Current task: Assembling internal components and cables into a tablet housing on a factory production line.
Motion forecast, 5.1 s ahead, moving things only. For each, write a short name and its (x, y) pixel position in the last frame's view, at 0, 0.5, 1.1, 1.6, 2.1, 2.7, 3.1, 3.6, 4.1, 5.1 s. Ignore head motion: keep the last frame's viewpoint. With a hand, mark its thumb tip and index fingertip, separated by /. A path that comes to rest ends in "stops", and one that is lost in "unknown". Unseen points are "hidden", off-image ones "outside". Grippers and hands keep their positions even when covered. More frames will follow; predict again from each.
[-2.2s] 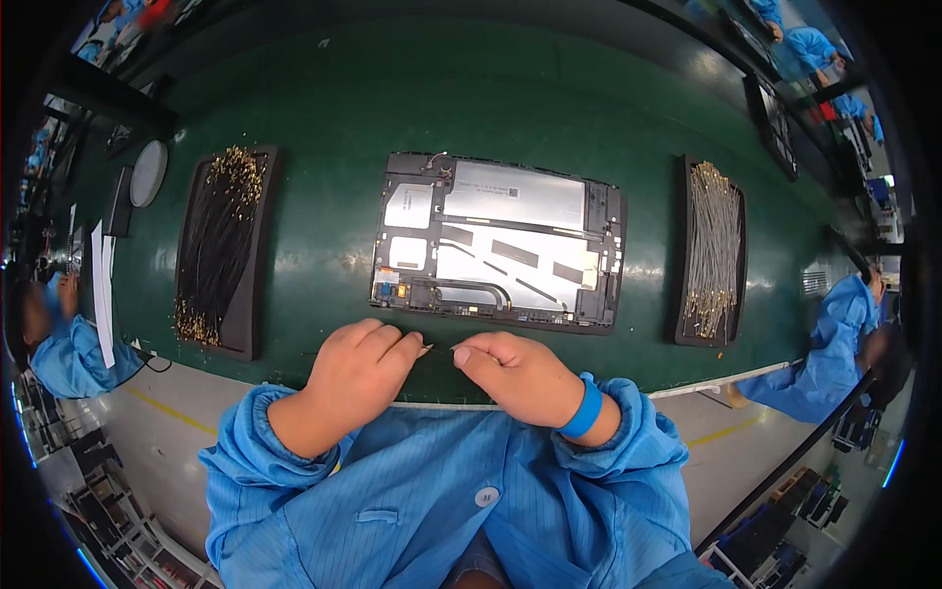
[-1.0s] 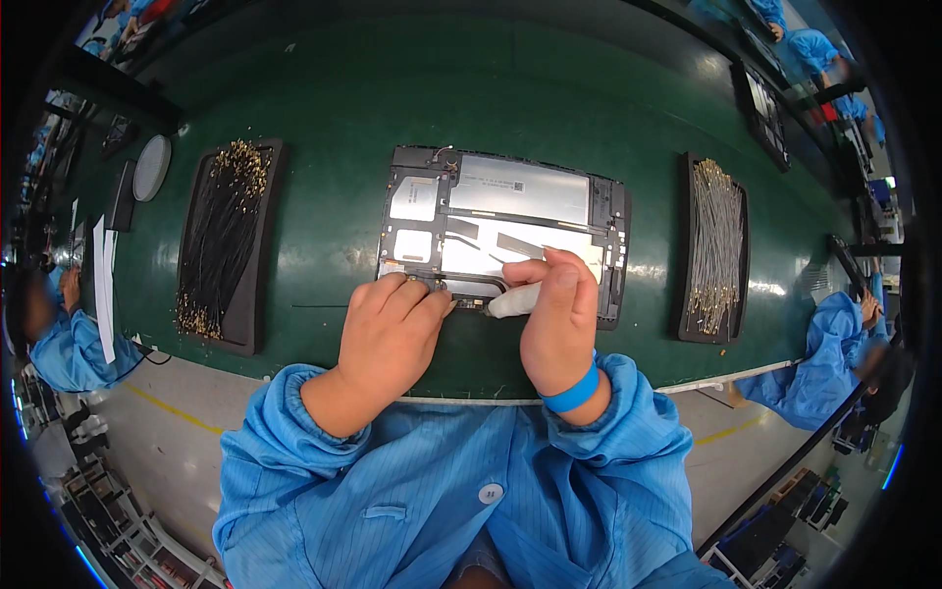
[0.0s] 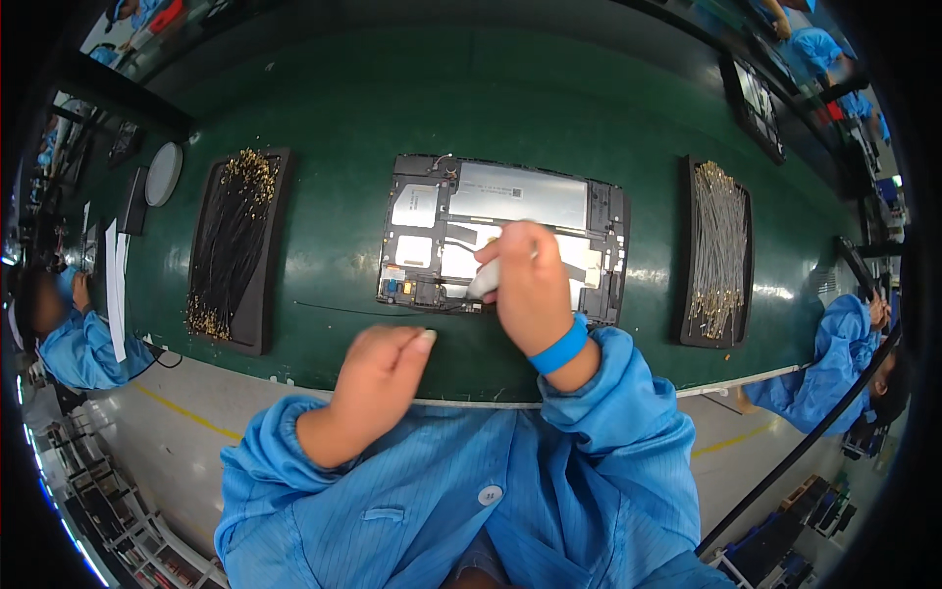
white-wrapped pressing tool: (490, 275) (501, 268) (487, 285) hidden hidden hidden (570, 402) (590, 324) (581, 315) (626, 375)
thin black cable with gold connectors: (383, 312) (401, 323) (436, 310) hidden hidden hidden hidden hidden hidden hidden
thin gray cable with gold connectors: hidden hidden hidden hidden hidden (701, 299) (437, 363) (419, 333) (530, 310) hidden
left hand: (421, 336)/(421, 340) (394, 337)/(399, 326) (431, 319)/(442, 327) (397, 310)/(411, 319) (361, 293)/(404, 311) (369, 294)/(416, 313) (516, 417)/(532, 389) (515, 320)/(524, 309) (517, 318)/(523, 308) (491, 383)/(506, 369)
right hand: (486, 243)/(479, 250) (539, 223)/(515, 218) (470, 235)/(465, 221) (410, 278)/(418, 269) (717, 273)/(717, 270) (711, 313)/(709, 312) (543, 413)/(532, 411) (627, 297)/(616, 275) (598, 307)/(608, 284) (648, 339)/(643, 322)

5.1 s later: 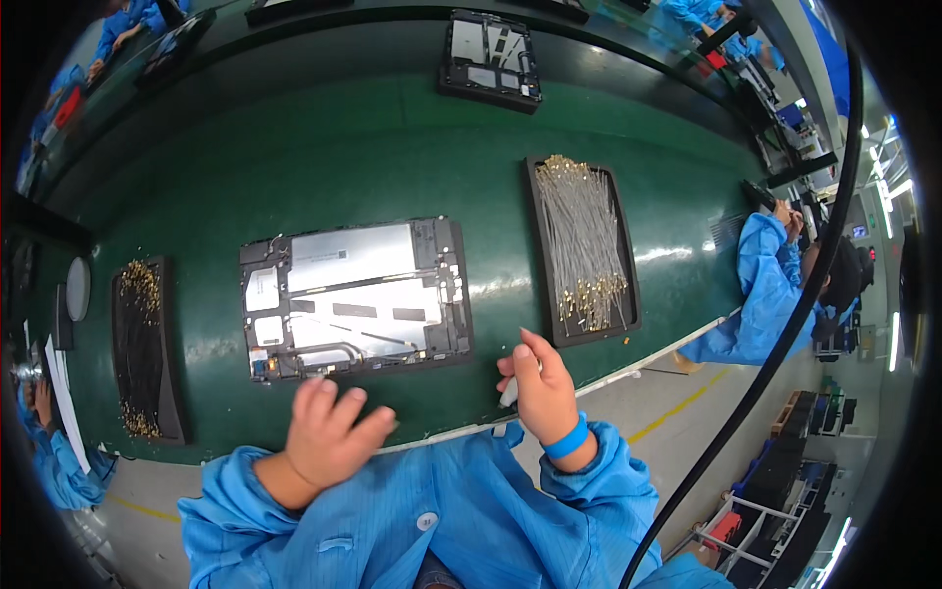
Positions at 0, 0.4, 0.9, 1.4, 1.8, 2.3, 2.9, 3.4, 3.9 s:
open tablet housing on black foam tray: (355, 299) (321, 197) (223, 106) stops
white-wrapped pressing tool: (511, 390) (510, 392) (507, 392) (506, 381) (507, 371) hidden hidden hidden hidden
left hand: (378, 428)/(379, 414) (329, 278)/(329, 250) (260, 189)/(250, 189) (283, 252)/(279, 248) (290, 250)/(283, 247) stops
right hand: (520, 352)/(518, 335) (522, 362)/(527, 347) (520, 358)/(519, 346) (511, 350)/(514, 336) (522, 343)/(519, 329) (476, 382)/(477, 373) stops

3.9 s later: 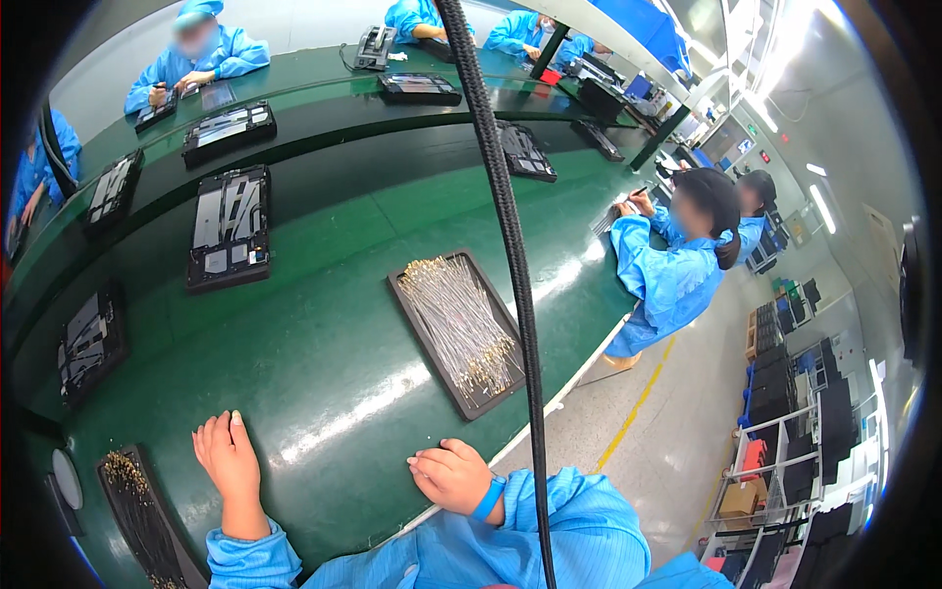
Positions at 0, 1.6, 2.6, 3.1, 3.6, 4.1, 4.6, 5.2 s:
open tablet housing on black foam tray: (230, 225) (186, 250) (297, 436) stops
white-wrapped pressing tool: hidden hidden hidden (381, 526) (359, 502) (364, 529) (390, 544) (313, 492)
thin black cable with gold connectors: hidden hidden hidden hidden (138, 483) (310, 519) (259, 557) (245, 543)
left hand: (234, 421)/(225, 417) (149, 305)/(168, 322) (196, 466)/(174, 454) (146, 514)/(145, 517) (143, 488)/(140, 489) (295, 545)/(285, 531) (337, 560)/(338, 543) (296, 515)/(288, 504)
right hand: (419, 471)/(416, 462) (432, 472)/(429, 467) (422, 472)/(421, 469) (366, 538)/(359, 522) (345, 514)/(343, 496) (333, 520)/(323, 507) (352, 536)/(364, 544) (319, 474)/(311, 451)

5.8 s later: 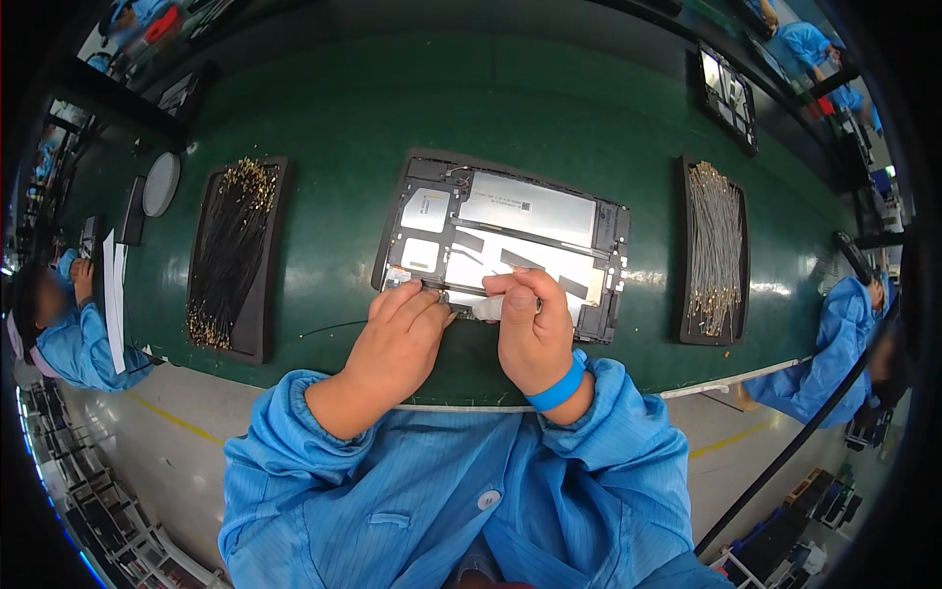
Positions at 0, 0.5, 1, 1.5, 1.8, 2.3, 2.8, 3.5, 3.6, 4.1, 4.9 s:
white-wrapped pressing tool: (492, 308) (459, 332) (497, 288) (499, 295) hidden hidden hidden (585, 403) (586, 399) (590, 334) (611, 334)
thin black cable with gold connectors: (353, 322) (353, 322) (375, 293) (426, 312) hidden hidden hidden hidden hidden hidden hidden
thin gray cable with gold connectors: hidden hidden hidden hidden hidden hidden (701, 299) (477, 343) (533, 343) (536, 326) hidden
left hand: (439, 325)/(445, 308) (432, 332)/(441, 305) (358, 287)/(376, 290) (437, 339)/(438, 324) (417, 325)/(422, 315) (383, 304)/(405, 306) (382, 305)/(412, 311) (529, 401)/(543, 384) (520, 356)/(530, 341) (517, 335)/(528, 320) (511, 338)/(523, 319)
right hand: (503, 297)/(510, 272) (434, 320)/(441, 311) (519, 250)/(509, 236) (504, 250)/(493, 239) (417, 274)/(424, 265) (505, 232)/(493, 230) (700, 304)/(706, 307) (554, 409)/(546, 404) (577, 354)/(564, 348) (615, 331)/(620, 302) (538, 337)/(547, 327)

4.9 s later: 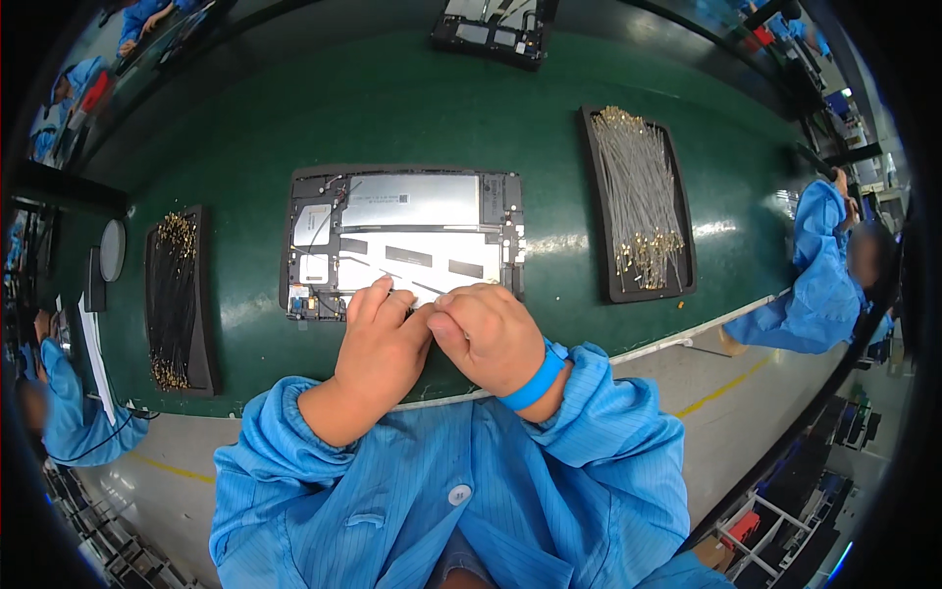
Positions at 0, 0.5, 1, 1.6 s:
open tablet housing on black foam tray: (403, 243) (403, 239) (343, 183) (217, 46)
white-wrapped pressing tool: (525, 307) (543, 305) (435, 298) (452, 178)
left hand: (423, 330)/(430, 309) (297, 273)/(280, 263) (309, 238)/(352, 229) (411, 209)/(411, 201)
right hand: (430, 325)/(441, 313) (523, 287)/(529, 264) (408, 228)/(404, 249) (454, 106)/(456, 125)

